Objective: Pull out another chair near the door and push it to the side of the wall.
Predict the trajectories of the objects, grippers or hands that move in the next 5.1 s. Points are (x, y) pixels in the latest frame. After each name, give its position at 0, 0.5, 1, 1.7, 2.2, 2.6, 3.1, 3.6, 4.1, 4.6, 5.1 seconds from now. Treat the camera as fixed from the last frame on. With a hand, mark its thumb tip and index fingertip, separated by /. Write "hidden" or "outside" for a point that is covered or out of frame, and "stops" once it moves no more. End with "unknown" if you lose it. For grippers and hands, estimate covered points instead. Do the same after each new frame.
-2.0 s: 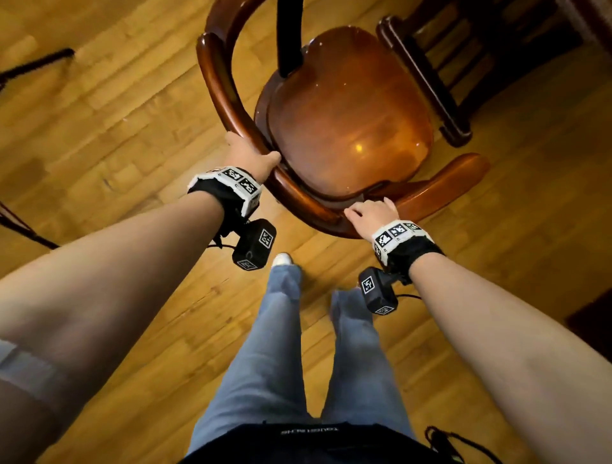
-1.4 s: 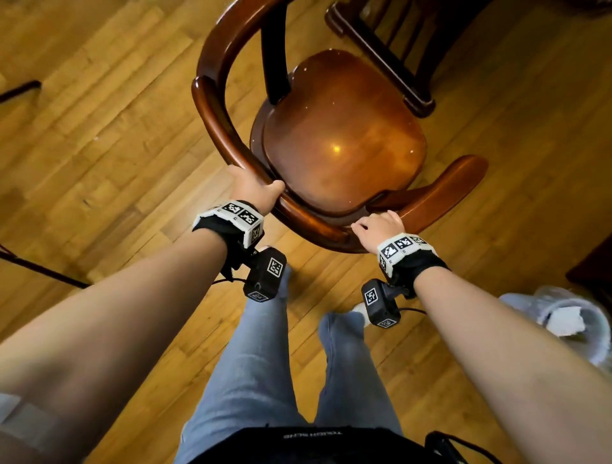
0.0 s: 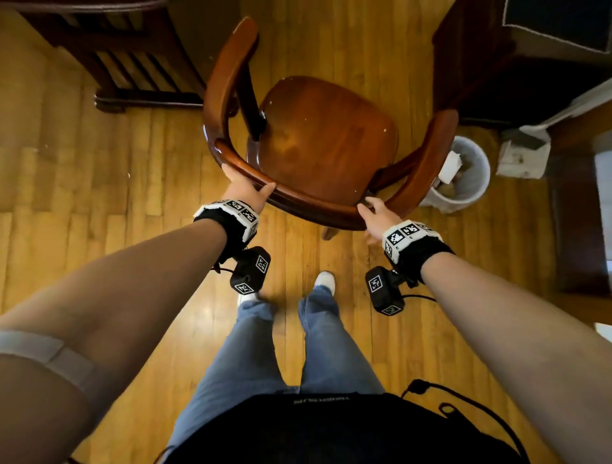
brown wooden armchair: (325, 142) (300, 118) (337, 37) outside outside outside outside outside outside outside outside
left hand: (271, 181)/(219, 164) (259, 156)/(234, 139) (297, 72)/(271, 62) outside outside outside outside outside outside outside outside
right hand: (359, 202)/(367, 197) (331, 191)/(344, 199) (365, 110)/(376, 120) outside outside outside outside outside outside outside outside

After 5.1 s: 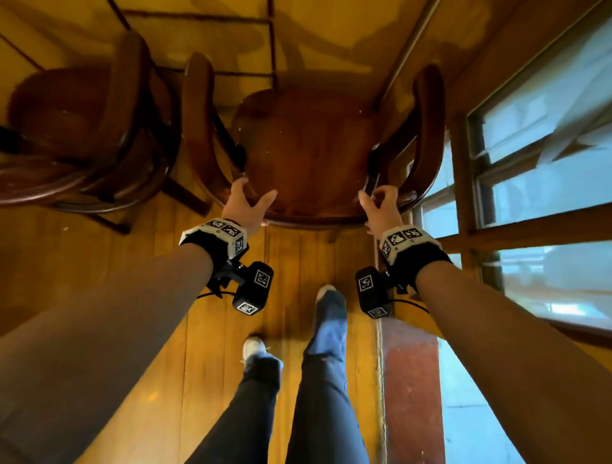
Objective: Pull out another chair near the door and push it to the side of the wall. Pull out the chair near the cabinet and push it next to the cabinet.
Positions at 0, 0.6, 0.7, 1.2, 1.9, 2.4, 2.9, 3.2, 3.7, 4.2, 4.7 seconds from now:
brown wooden armchair: (306, 153) (319, 109) (318, 108) (283, 96) (283, 96) hidden hidden hidden hidden hidden hidden
left hand: (275, 187)/(245, 177) (280, 151)/(247, 142) (279, 153)/(242, 141) (145, 205)/(154, 207) outside outside outside outside outside outside outside
right hand: (359, 190)/(372, 194) (362, 155)/(374, 158) (364, 155)/(374, 153) (209, 160)/(209, 169) outside outside outside outside outside outside outside

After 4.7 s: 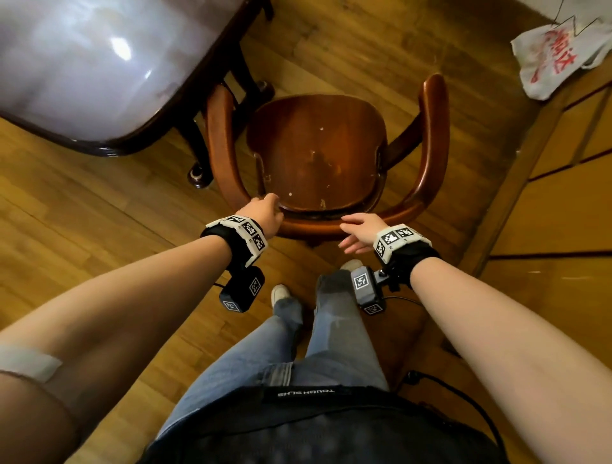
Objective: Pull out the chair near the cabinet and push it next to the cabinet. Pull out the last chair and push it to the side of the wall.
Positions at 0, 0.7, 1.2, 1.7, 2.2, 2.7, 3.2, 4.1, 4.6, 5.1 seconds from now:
brown wooden armchair: (318, 155) (323, 149) (326, 149) (326, 155) (339, 180) (378, 268) (409, 352) (396, 354) (396, 354) hidden
left hand: (281, 212)/(276, 198) (284, 214)/(266, 207) (251, 194)/(213, 189) (242, 188)/(215, 181) (248, 213)/(225, 203) (285, 287)/(264, 263) (338, 346)/(326, 302) (357, 299)/(346, 286) (354, 62)/(363, 54) outside
right hand: (343, 223)/(344, 217) (378, 198)/(370, 194) (334, 215)/(342, 224) (313, 220)/(321, 229) (314, 256)/(320, 266) (326, 351)/(325, 358) (334, 418)/(331, 422) (363, 392)/(361, 391) (400, 119)/(402, 124) outside

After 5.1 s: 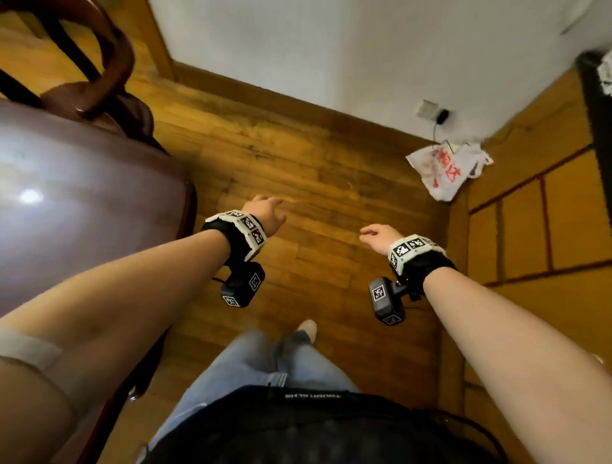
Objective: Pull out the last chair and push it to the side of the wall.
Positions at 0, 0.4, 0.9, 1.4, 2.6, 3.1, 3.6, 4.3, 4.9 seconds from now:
brown wooden armchair: (96, 105) (96, 105) (96, 105) (96, 105) (71, 97) (125, 103) (184, 117) (193, 111) (186, 113)
left hand: (286, 213)/(280, 196) (236, 112)/(225, 108) (184, 19)/(170, 18) (125, 13)/(108, 24) (111, 55)/(121, 69) (166, 53)/(174, 66) (219, 60)/(226, 68) (206, 45)/(211, 55) (187, 47)/(191, 57)
right hand: (359, 235)/(359, 231) (283, 115)/(284, 113) (245, 20)/(244, 24) outside (84, 10)/(75, 11) (136, 17)/(130, 22) (178, 26)/(173, 30) (118, 11)/(114, 18) (85, 34)/(86, 41)

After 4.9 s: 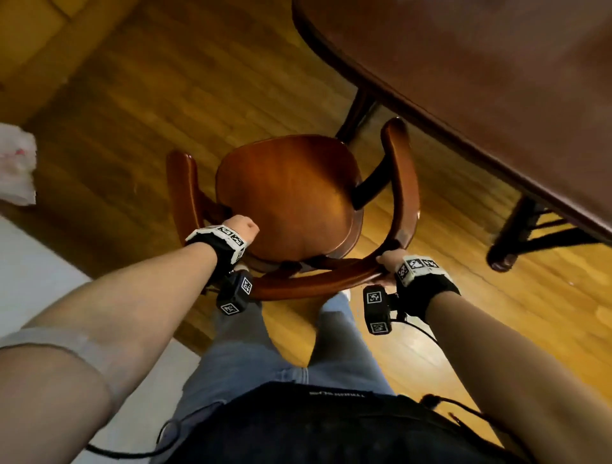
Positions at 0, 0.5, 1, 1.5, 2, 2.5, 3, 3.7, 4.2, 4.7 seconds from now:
brown wooden armchair: (289, 199) (291, 202) (297, 201) (282, 187) (232, 140) (184, 86) (145, 16) outside outside outside
left hand: (255, 228)/(255, 233) (292, 279)/(288, 290) (346, 285)/(319, 283) (339, 257)/(316, 255) (260, 179)/(238, 183) (174, 102)/(155, 105) outside/(102, 4) outside outside outside
right hand: (383, 255)/(384, 262) (398, 226)/(405, 211) (385, 247)/(394, 225) (371, 209)/(377, 185) (294, 133)/(305, 117) (209, 54)/(230, 44) outside outside outside outside

